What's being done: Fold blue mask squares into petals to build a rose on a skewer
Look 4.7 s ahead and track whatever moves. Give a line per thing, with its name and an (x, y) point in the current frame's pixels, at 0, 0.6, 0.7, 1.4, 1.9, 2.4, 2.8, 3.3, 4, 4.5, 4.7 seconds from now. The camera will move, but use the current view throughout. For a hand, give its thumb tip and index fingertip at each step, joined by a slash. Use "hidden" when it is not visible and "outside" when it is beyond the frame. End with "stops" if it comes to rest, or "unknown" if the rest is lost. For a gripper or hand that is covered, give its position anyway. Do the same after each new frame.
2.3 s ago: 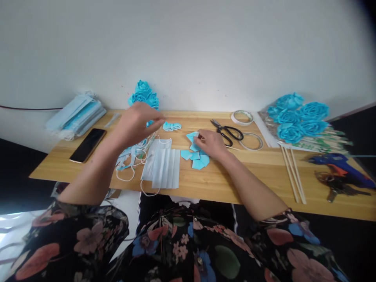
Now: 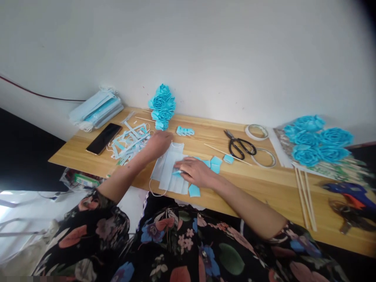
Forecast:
blue mask fabric square: (177, 172) (178, 172) (178, 173) (178, 170) (178, 171) (190, 156) (195, 146) (199, 142) (193, 133) (196, 135) (197, 135)
right hand: (180, 174)/(175, 172) (180, 173)/(175, 171) (180, 173)/(176, 172) (182, 173)/(176, 170) (182, 172)/(176, 171) (190, 160)/(187, 159) (195, 148)/(194, 149) (198, 144)/(197, 145) (199, 142)/(194, 139) (198, 141)/(200, 133) (198, 141)/(198, 136)

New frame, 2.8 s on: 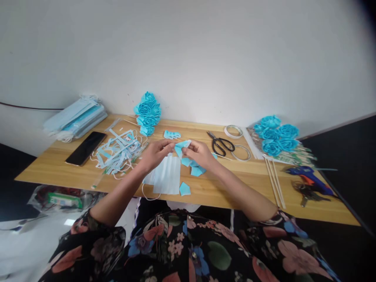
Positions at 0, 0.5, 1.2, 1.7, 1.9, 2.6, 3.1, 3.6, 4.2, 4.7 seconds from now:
blue mask fabric square: (182, 146) (185, 143) (179, 135) (182, 137) (183, 137) (183, 138) (184, 141) stops
left hand: (175, 145)/(176, 150) (183, 144)/(179, 146) (179, 136)/(177, 140) (182, 139)/(179, 144) (182, 140)/(180, 144) (184, 142)/(181, 146) (185, 144)/(181, 148) (186, 145)/(181, 149) (184, 142)/(181, 147) (185, 144)/(183, 146)
right hand: (182, 149)/(181, 149) (184, 145)/(184, 146) (185, 143)/(180, 141) (184, 142)/(186, 135) (185, 143)/(184, 138) (185, 144)/(184, 142) (187, 141)/(185, 138) (188, 142)/(186, 142) stops

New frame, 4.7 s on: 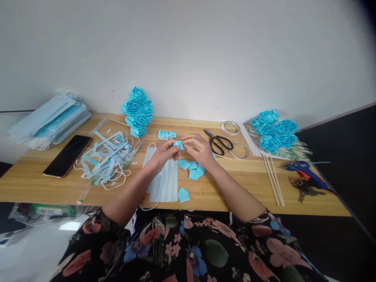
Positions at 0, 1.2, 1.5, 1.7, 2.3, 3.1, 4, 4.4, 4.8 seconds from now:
right hand: (184, 145)/(181, 145) (184, 144)/(181, 137) (184, 146)/(180, 141) (186, 144)/(182, 140) (185, 144)/(182, 141) (186, 144)/(183, 141) (186, 143)/(183, 138) (182, 146)/(181, 139) (180, 149)/(177, 140)

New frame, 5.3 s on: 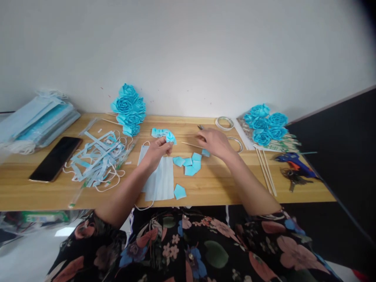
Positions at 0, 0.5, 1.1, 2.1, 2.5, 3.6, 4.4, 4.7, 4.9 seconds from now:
blue mask fabric square: (170, 138) (175, 142) (177, 144) (178, 145) (178, 145) (185, 143) (181, 152) (174, 146) (172, 144)
wooden skewer: (203, 148) (216, 129) (221, 131) (221, 130) (222, 129) (190, 149) stops
left hand: (173, 143)/(170, 147) (178, 147)/(173, 150) (178, 150)/(174, 153) (179, 150)/(177, 153) (178, 150)/(175, 153) (181, 146)/(179, 147) (181, 149)/(178, 149) (173, 142)/(171, 144) (171, 141)/(169, 143)
right hand: (199, 138)/(196, 138) (212, 122)/(212, 118) (218, 128)/(218, 128) (221, 125)/(221, 124) (225, 122)/(224, 123) (191, 147)/(191, 150) (186, 156)/(189, 159) (190, 146)/(184, 145) (187, 193)/(169, 184)

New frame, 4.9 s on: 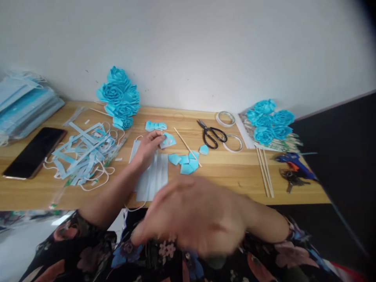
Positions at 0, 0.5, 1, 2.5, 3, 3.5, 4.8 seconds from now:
blue mask fabric square: (167, 141) (166, 141) (172, 143) (168, 140) (171, 137) (172, 138) (179, 146)
left hand: (166, 137)/(164, 139) (163, 134)/(161, 138) (169, 140)/(167, 143) (169, 137)/(164, 144) (172, 141)/(173, 139) (176, 144)/(176, 140) (176, 147)/(175, 155)

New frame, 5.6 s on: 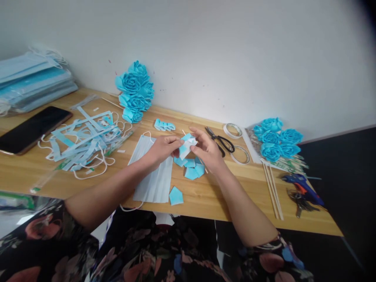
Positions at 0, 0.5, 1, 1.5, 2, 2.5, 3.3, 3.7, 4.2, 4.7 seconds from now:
blue mask fabric square: (187, 146) (189, 146) (189, 149) (191, 150) (190, 149) (190, 148) (186, 153) (187, 153) (188, 151) (192, 148)
left hand: (185, 141)/(181, 152) (188, 143)/(184, 154) (187, 145)/(183, 156) (185, 148)/(181, 156) (186, 146)/(181, 156) (188, 144)/(187, 144) (187, 144)/(182, 148) (188, 143)/(183, 150) (181, 139)/(184, 142) (190, 146)/(187, 153)
right hand: (191, 145)/(190, 129) (195, 140)/(193, 130) (194, 142)/(193, 143) (202, 135)/(196, 135) (190, 145)/(187, 138) (192, 141)/(193, 142) (190, 144)/(187, 144) (190, 143)/(190, 145) (194, 141)/(193, 143) (197, 138)/(196, 141)

